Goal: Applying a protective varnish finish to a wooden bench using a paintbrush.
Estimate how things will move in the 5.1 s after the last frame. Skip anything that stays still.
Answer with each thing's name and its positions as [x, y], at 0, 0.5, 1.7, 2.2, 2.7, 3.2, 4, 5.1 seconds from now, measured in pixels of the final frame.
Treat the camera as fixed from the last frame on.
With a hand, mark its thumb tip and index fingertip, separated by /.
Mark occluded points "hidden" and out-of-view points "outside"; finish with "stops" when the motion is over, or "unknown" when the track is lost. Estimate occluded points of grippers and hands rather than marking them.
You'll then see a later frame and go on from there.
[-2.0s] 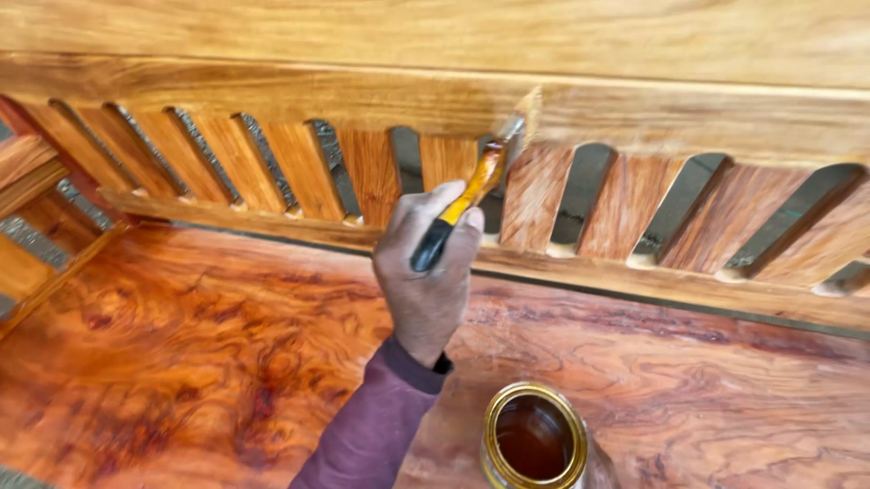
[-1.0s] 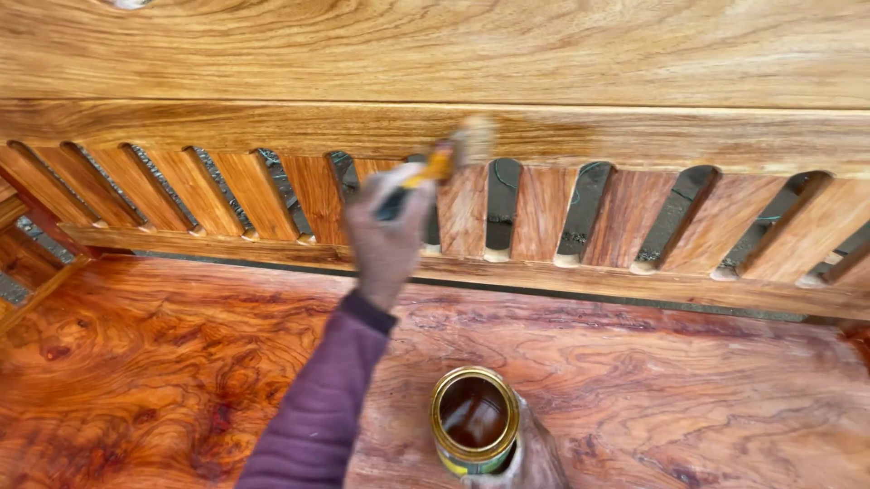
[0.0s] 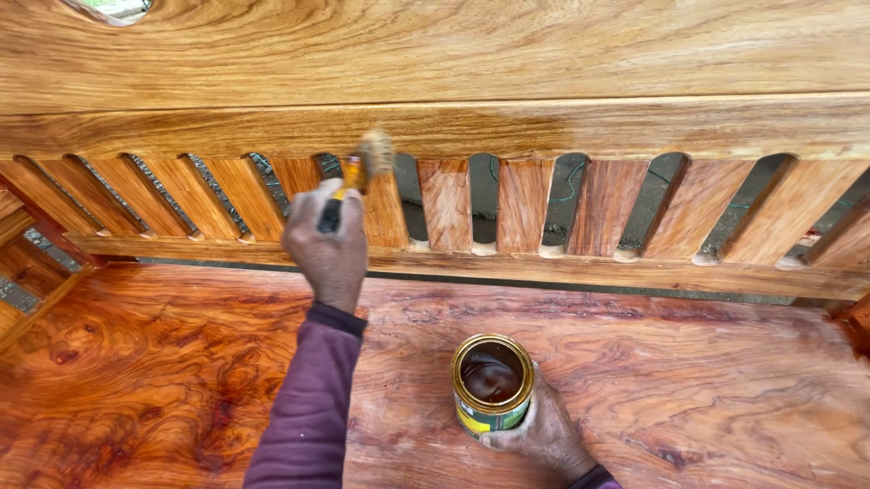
paintbrush with yellow and black handle: [353, 177] [579, 136] [306, 27] [557, 25] [281, 17] outside [350, 80] [408, 90]
left hand: [360, 192]/[352, 184] [572, 160]/[558, 139] [299, 42]/[291, 33] [562, 53]/[546, 37] [300, 37]/[287, 31] outside [357, 93]/[345, 80] [421, 103]/[404, 98]

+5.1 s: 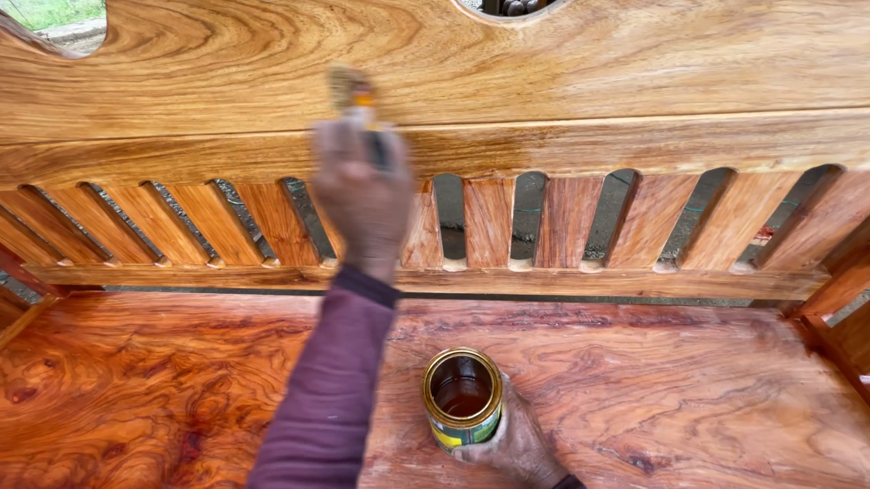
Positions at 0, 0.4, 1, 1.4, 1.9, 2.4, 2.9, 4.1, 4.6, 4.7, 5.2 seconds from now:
paintbrush with yellow and black handle: [363, 111] [568, 130] [248, 132] [428, 148] [673, 130] [316, 161] [499, 139] hidden hidden hidden outside
open green and yellow varnish can: [464, 398] [475, 402] [460, 400] [461, 398] [476, 403] [457, 396] [461, 393] [483, 386] [502, 375] stops
left hand: [377, 124]/[359, 119] [564, 147]/[552, 125] [236, 149]/[242, 126] [405, 155]/[415, 147] [651, 168]/[676, 147] [317, 188]/[315, 162] [485, 160]/[494, 150] unknown
right hand: [451, 450]/[472, 370] [449, 452]/[473, 368] [447, 450]/[467, 371] [450, 450]/[471, 366] [451, 447]/[475, 362] [449, 447]/[470, 364] [452, 445]/[474, 366] [465, 431]/[488, 375] [474, 418]/[498, 359] [473, 416]/[501, 360] [486, 425]/[515, 364]

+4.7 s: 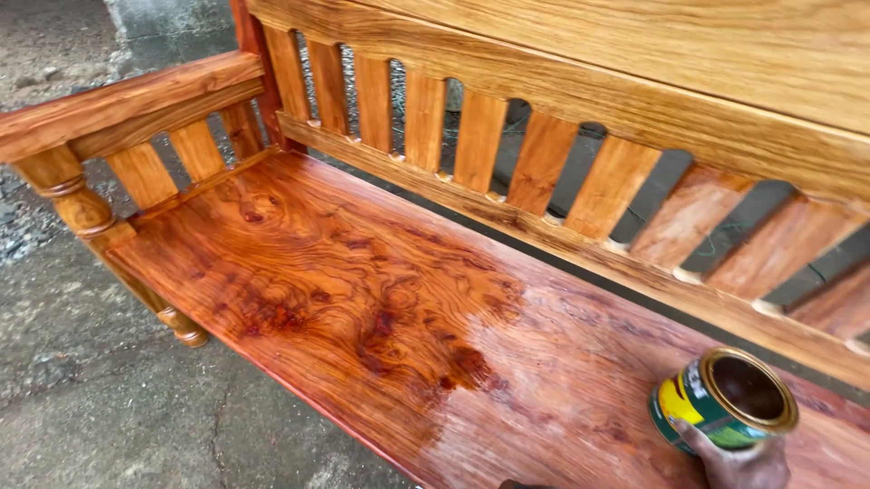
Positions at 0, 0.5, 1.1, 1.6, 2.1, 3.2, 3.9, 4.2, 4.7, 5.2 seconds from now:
paintbrush with yellow and black handle: hidden outside outside outside outside [811, 437] [707, 422] [662, 371] [579, 248] [501, 230]
open green and yellow varnish can: [722, 403] [743, 405] [838, 462] [850, 474] [828, 486] [834, 480] [775, 448] [722, 406] [698, 375] [695, 373]
right hand: [678, 426]/[725, 386] [710, 440]/[758, 397] outside/[836, 458] outside/[861, 445] outside/[837, 447] outside/[864, 447] outside/[781, 444] [700, 447]/[722, 405] [675, 416]/[698, 382] [672, 411]/[699, 375]

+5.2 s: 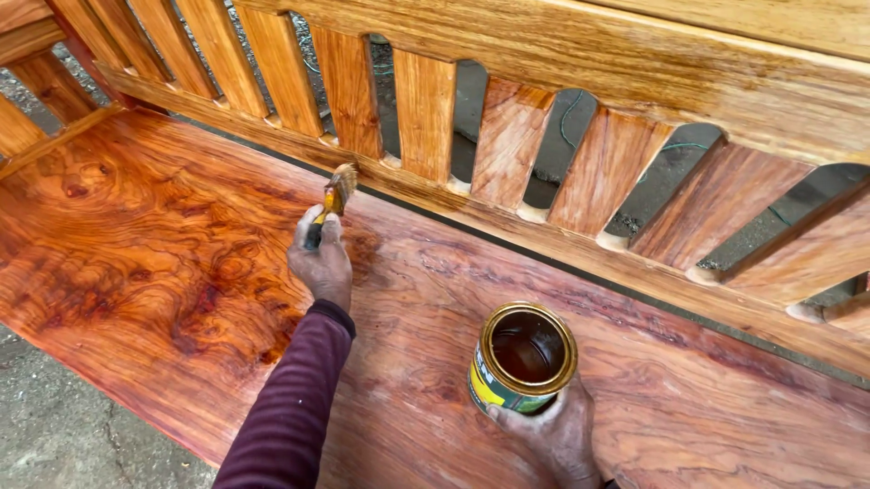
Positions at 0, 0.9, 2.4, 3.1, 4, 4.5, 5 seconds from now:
paintbrush with yellow and black handle: [330, 205] [364, 202] [441, 175] [451, 164] [450, 178] [436, 188] [437, 202]
left hand: [332, 219]/[331, 209] [353, 212]/[356, 200] [447, 168]/[441, 168] [453, 175]/[450, 159] [436, 216]/[443, 203] [436, 204]/[445, 180] [445, 222]/[442, 198]
right hand: [490, 405]/[528, 361] [491, 399]/[535, 351] [486, 401]/[540, 339] [486, 400]/[539, 341] [489, 402]/[543, 337] stops

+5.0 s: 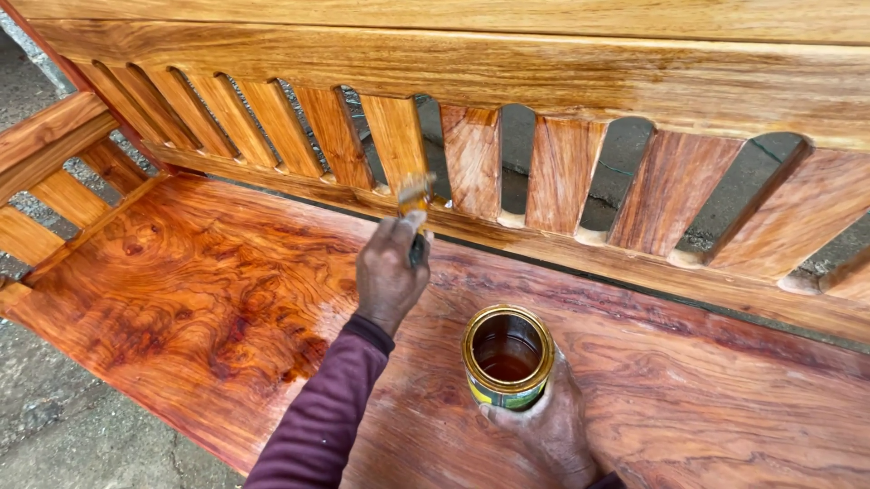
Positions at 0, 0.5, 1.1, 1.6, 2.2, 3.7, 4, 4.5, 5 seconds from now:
paintbrush with yellow and black handle: [413, 215] [430, 227] [422, 216] [358, 198] [360, 197] [340, 161] [359, 153] [350, 119] [357, 117]
left hand: [423, 232]/[417, 210] [433, 246]/[435, 227] [431, 237]/[428, 216] [371, 199]/[365, 190] [329, 194]/[339, 188] [337, 179]/[326, 169] [371, 175]/[361, 154] [361, 165]/[362, 142] [372, 169]/[370, 151]

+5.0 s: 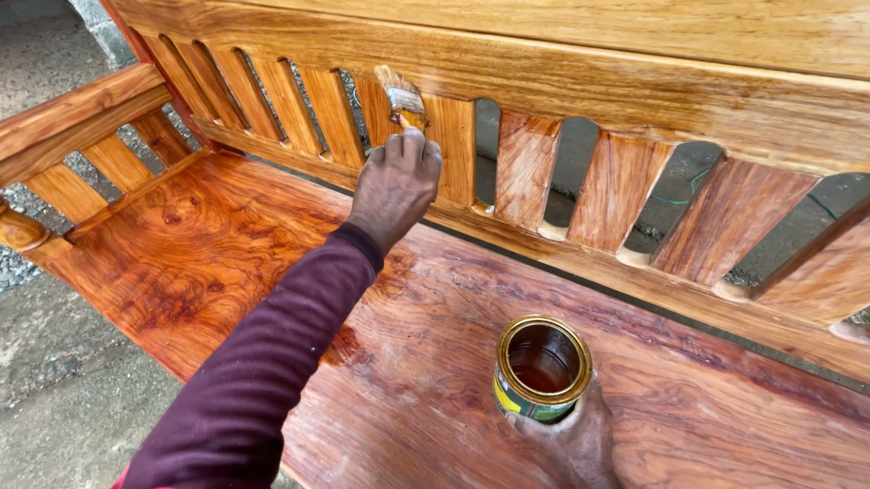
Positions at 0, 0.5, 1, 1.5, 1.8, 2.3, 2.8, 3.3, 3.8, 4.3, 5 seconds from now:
paintbrush with yellow and black handle: [409, 120] [409, 181] [410, 193] [394, 184] [410, 154] [395, 176] [370, 127] [372, 153] [367, 93] [384, 132] [376, 138]
left hand: [416, 172]/[417, 154] [411, 214]/[411, 203] [406, 223]/[416, 208] [387, 174]/[382, 168] [413, 165]/[408, 157] [384, 167]/[384, 160] [348, 121]/[353, 113] [360, 149]/[366, 140] [355, 93]/[355, 84] [369, 131]/[373, 125] [347, 130]/[353, 119]

